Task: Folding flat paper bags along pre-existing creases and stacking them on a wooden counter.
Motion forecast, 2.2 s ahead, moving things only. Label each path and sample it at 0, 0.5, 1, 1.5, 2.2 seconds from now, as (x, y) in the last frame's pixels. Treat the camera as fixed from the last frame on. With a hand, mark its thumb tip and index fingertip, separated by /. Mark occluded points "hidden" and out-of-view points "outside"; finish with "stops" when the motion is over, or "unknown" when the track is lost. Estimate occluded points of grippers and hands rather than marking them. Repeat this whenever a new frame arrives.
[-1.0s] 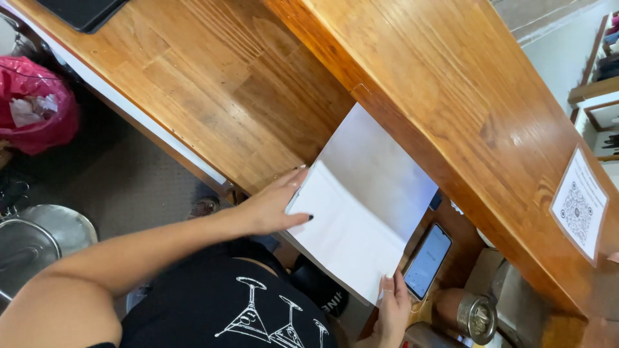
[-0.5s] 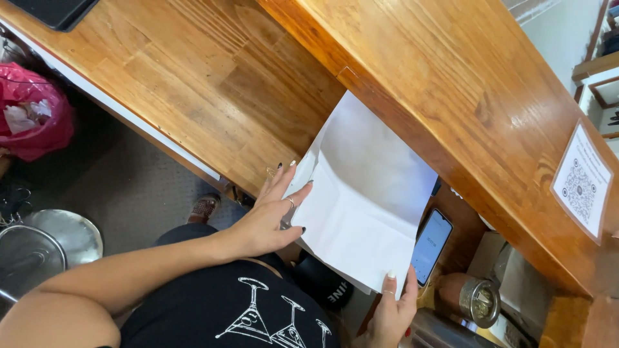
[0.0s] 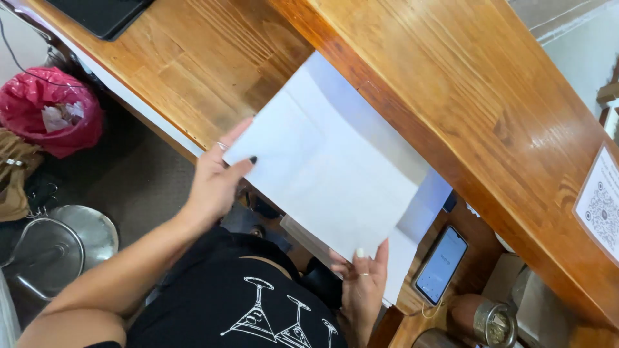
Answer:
white flat paper bag: (324, 158) (244, 100) (248, 105) stops
white flat paper bag: (409, 227) (409, 227) (409, 227) (378, 205) (276, 129)
left hand: (251, 164)/(249, 122) (154, 100)/(150, 73) (294, 243)/(300, 184) (310, 233)/(328, 193) (225, 135)/(217, 114)
right hand: (360, 253)/(387, 240) (364, 250)/(368, 234) (392, 288)/(421, 288) (411, 296)/(434, 301) (311, 226)/(325, 205)

